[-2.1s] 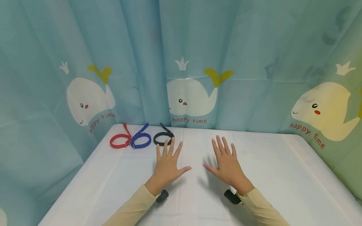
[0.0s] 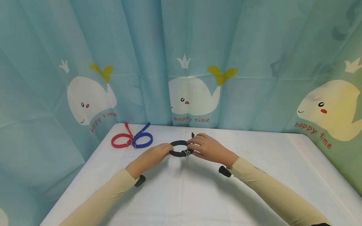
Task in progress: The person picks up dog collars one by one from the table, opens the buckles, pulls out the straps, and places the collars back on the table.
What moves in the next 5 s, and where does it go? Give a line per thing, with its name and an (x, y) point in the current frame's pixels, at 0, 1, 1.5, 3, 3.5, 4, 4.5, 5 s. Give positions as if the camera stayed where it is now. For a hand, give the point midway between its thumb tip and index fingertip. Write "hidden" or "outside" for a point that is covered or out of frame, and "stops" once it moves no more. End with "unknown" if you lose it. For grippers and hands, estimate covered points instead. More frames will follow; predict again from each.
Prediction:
black dog collar: (181, 148) (205, 163) (211, 168) (216, 163) (211, 167) (207, 173) (208, 169) (212, 168)
left hand: (171, 153) (199, 163) (206, 170) (212, 168) (208, 171) (207, 173) (203, 171) (203, 167)
right hand: (190, 151) (218, 163) (221, 169) (223, 166) (216, 166) (208, 170) (214, 171) (226, 177)

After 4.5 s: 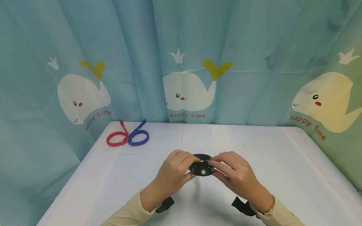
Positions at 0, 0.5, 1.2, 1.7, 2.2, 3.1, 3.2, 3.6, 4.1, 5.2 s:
black dog collar: (203, 166) (206, 166) (204, 164) (200, 151) (202, 155) (203, 167) (204, 165) (204, 165) (203, 166) (210, 163)
left hand: (199, 168) (199, 163) (194, 169) (199, 162) (200, 164) (199, 163) (197, 162) (203, 165) (203, 168) (204, 164)
right hand: (210, 168) (222, 174) (225, 157) (208, 159) (210, 161) (214, 167) (216, 166) (217, 166) (213, 169) (216, 165)

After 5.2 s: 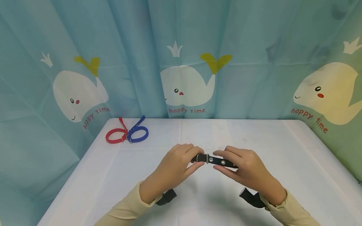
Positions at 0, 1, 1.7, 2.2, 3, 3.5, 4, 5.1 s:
black dog collar: (209, 160) (208, 161) (208, 160) (208, 165) (216, 171) (218, 167) (213, 163) (212, 170)
left hand: (204, 160) (204, 160) (202, 159) (205, 166) (208, 169) (213, 168) (211, 168) (210, 168)
right hand: (215, 162) (207, 164) (207, 163) (205, 167) (217, 171) (222, 169) (213, 170) (212, 170)

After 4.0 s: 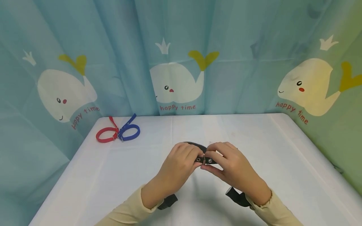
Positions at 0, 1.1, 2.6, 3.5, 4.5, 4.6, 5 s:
black dog collar: (203, 156) (203, 163) (206, 152) (207, 151) (198, 166) (197, 165) (203, 158)
left hand: (201, 161) (201, 161) (201, 170) (205, 175) (189, 160) (187, 160) (197, 163)
right hand: (203, 163) (202, 163) (210, 154) (212, 151) (219, 156) (221, 155) (208, 161)

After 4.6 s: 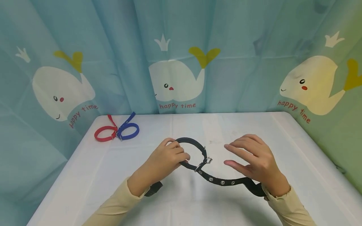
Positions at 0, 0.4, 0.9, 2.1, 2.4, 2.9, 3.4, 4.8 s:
black dog collar: (197, 166) (204, 159) (209, 155) (211, 154) (202, 150) (203, 149) (210, 157) (215, 141)
left hand: (187, 161) (198, 164) (199, 162) (193, 162) (171, 163) (166, 160) (194, 145) (181, 151)
right hand: (223, 157) (209, 163) (219, 154) (226, 149) (229, 146) (232, 143) (227, 148) (250, 136)

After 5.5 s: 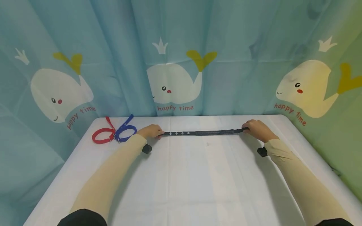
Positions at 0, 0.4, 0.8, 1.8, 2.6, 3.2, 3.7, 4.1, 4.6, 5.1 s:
blue dog collar: (126, 131) (126, 131) (126, 131) (126, 131) (126, 134) (129, 138) (138, 136) (156, 135) (172, 138) (174, 138)
left hand: (162, 136) (165, 131) (168, 133) (125, 138) (125, 144) (125, 148) (132, 147) (155, 142) (167, 143) (173, 141)
right hand: (244, 131) (246, 131) (245, 131) (172, 126) (135, 138) (138, 141) (150, 139) (164, 141) (182, 140) (180, 141)

